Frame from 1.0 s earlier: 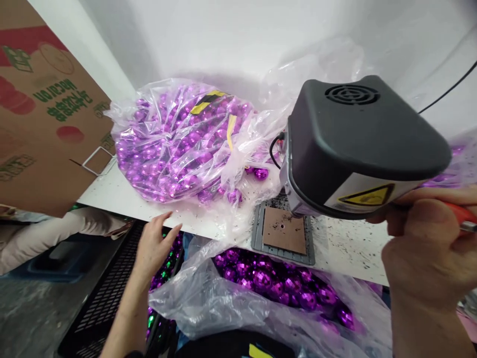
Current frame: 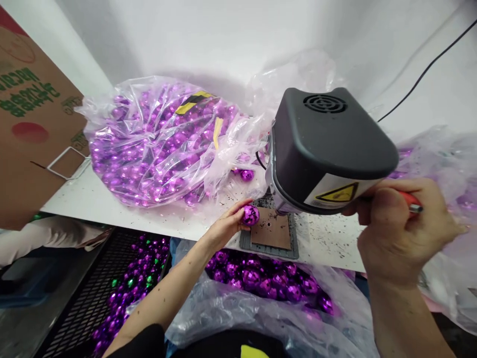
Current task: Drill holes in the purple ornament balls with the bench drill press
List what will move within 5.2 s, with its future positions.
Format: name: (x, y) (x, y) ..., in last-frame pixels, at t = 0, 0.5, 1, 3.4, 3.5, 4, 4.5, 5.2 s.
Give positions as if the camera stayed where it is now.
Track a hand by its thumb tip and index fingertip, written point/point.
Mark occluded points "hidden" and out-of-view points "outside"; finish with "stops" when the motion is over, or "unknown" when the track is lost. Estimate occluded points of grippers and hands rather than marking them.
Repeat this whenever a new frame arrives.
drill press lever with red knob: (407, 202) (411, 172) (401, 154) (388, 234) (396, 219) (413, 183) (412, 181) (412, 175)
purple ornament ball: (250, 215) (254, 214) (263, 216) (273, 223) (273, 222) hidden hidden hidden
purple ornament ball: (246, 175) (246, 175) (246, 175) (246, 175) (246, 175) (246, 175) (249, 177) (266, 220)
left hand: (248, 212)/(252, 200) (254, 208)/(257, 204) (269, 223)/(264, 208) (282, 230)/(279, 215) (281, 230)/(279, 215) (287, 265)/(287, 237) (254, 182)/(251, 172) (271, 230)/(269, 211)
right hand: (376, 187)/(366, 191) (382, 150)/(363, 166) (382, 135)/(366, 160) (352, 218)/(347, 209) (367, 210)/(359, 199) (379, 170)/(366, 175) (376, 168)/(362, 174) (387, 161)/(363, 171)

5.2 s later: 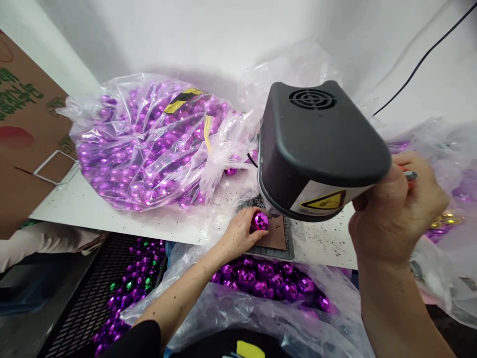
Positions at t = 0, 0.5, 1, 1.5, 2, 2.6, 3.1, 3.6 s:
drill press lever with red knob: (405, 176) (402, 176) (371, 217) (346, 250) (365, 230) (396, 198) (389, 171) hidden
knotted plastic bag of purple balls: (153, 144) (153, 144) (153, 144) (153, 144) (153, 144) (153, 144) (157, 147) (163, 154)
left hand: (265, 231)/(263, 212) (276, 230)/(271, 213) (276, 233)/(272, 216) (277, 232)/(272, 215) (275, 229)/(273, 214) (271, 236)/(272, 224) (219, 165)/(207, 145) (104, 140)/(110, 145)

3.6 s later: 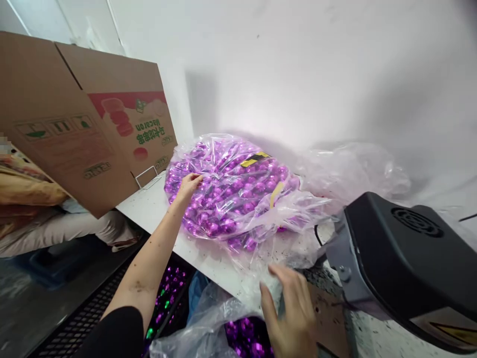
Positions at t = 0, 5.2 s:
right hand: (267, 292)/(273, 269) (287, 343)/(262, 329)

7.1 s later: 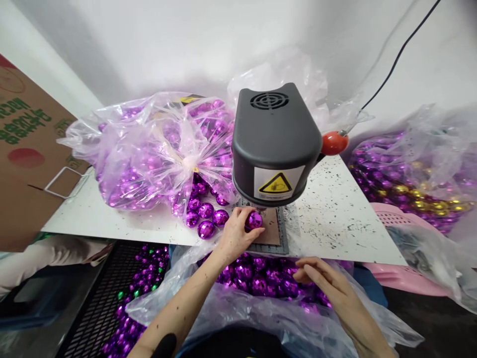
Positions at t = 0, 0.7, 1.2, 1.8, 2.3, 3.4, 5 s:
drill press lever with red knob: (334, 143) (334, 143) (334, 143) (334, 143) (352, 181) (330, 243) (360, 181)
left hand: (261, 227)/(256, 211) (250, 218)/(246, 207) (265, 224)/(259, 214) (268, 225)/(262, 206) (266, 226)/(262, 211) (267, 227)/(263, 212) (228, 233)/(232, 215)

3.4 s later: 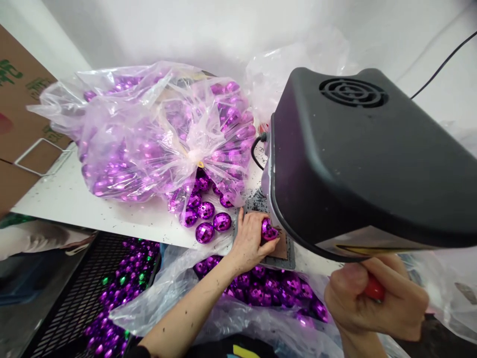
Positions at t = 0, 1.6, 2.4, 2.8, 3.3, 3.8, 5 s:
drill press lever with red knob: (371, 286) (458, 230) (447, 172) (451, 170) (473, 201) (385, 287) (344, 268)
purple ornament ball: (222, 222) (223, 220) (254, 226) (268, 229) stops
left hand: (276, 239)/(272, 220) (231, 240)/(237, 220) (263, 232)/(258, 215) (273, 235)/(269, 221) stops
right hand: (342, 256)/(344, 277) (394, 201)/(390, 197) (400, 141)/(390, 165) (420, 144)/(393, 166) (427, 174)/(394, 175) (347, 263)/(343, 255) (321, 250)/(326, 253)

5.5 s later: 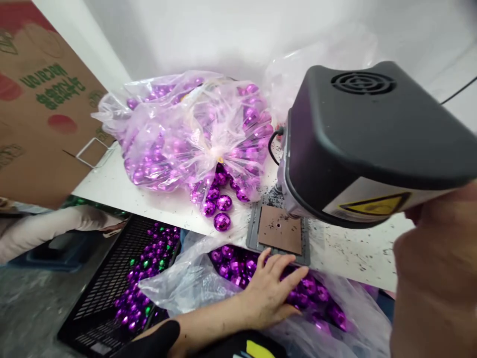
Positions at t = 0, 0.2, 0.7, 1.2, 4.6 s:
drill press lever with red knob: (393, 236) (412, 223) outside (470, 152) hidden
purple ornament ball: (224, 203) (227, 203) (238, 204) (265, 227) (283, 222)
left hand: (296, 298)/(303, 263) (243, 218)/(242, 202) (233, 197)/(240, 190) (257, 217)/(266, 216) (287, 232)/(285, 215)

